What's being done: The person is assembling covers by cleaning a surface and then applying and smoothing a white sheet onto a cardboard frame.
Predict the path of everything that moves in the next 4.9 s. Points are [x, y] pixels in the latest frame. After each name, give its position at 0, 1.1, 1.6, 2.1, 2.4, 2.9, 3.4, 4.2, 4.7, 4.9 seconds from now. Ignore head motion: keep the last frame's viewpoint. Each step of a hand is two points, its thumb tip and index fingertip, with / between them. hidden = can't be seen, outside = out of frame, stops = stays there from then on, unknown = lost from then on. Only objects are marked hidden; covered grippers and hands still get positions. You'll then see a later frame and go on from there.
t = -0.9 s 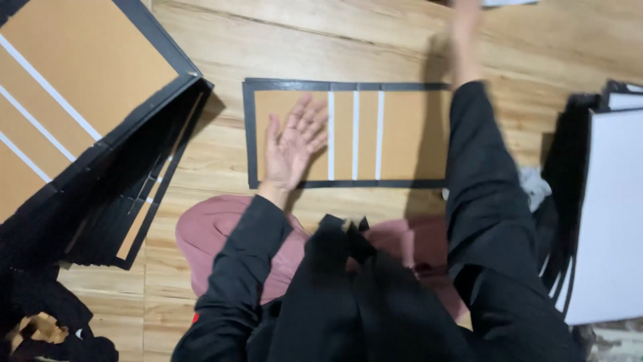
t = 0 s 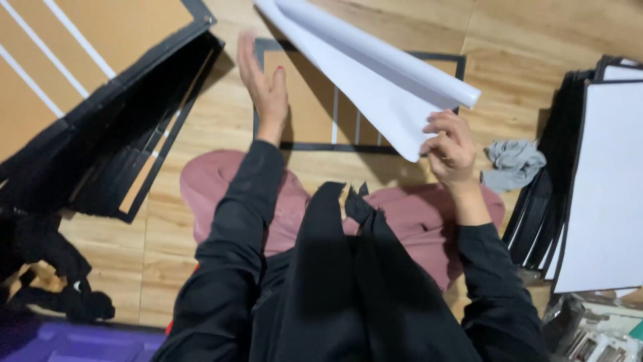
white rolled sheet: [374, 78] hidden [359, 107] [359, 114] [360, 116] [361, 117] [363, 117] [362, 123] [356, 124] [356, 124]
left hand: [278, 70]/[260, 40] [266, 34]/[279, 28] [283, 124]/[294, 122] [282, 131]/[288, 133] [274, 137]/[282, 137] [265, 138]/[275, 130] [256, 138]/[246, 139] [257, 144]/[243, 138] stops

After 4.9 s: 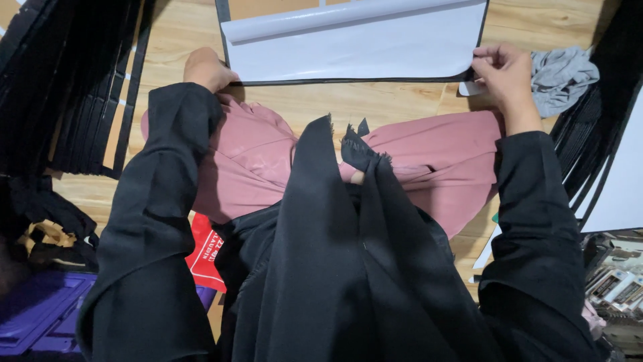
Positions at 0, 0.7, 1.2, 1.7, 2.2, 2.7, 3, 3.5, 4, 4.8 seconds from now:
white rolled sheet: [352, 43] [354, 44] [352, 43] [353, 43] [359, 37] [355, 40] [355, 40] [354, 37] [357, 36] [352, 21]
left hand: [240, 77]/[221, 75] [237, 76]/[220, 76] [237, 76]/[221, 77] [238, 77]/[218, 72] [241, 75]/[218, 70] [231, 68]/[229, 61] [225, 75]/[235, 67] [227, 71]/[232, 56] [335, 49]/[328, 43] [338, 20]/outside
right hand: [476, 59]/[474, 55] [472, 31]/[477, 36] [475, 30]/[482, 38] [476, 33]/[481, 34] [478, 30]/[480, 32] [475, 33]/[481, 36] [472, 37]/[487, 35] [481, 32]/[485, 39] [398, 33]/[402, 34] outside

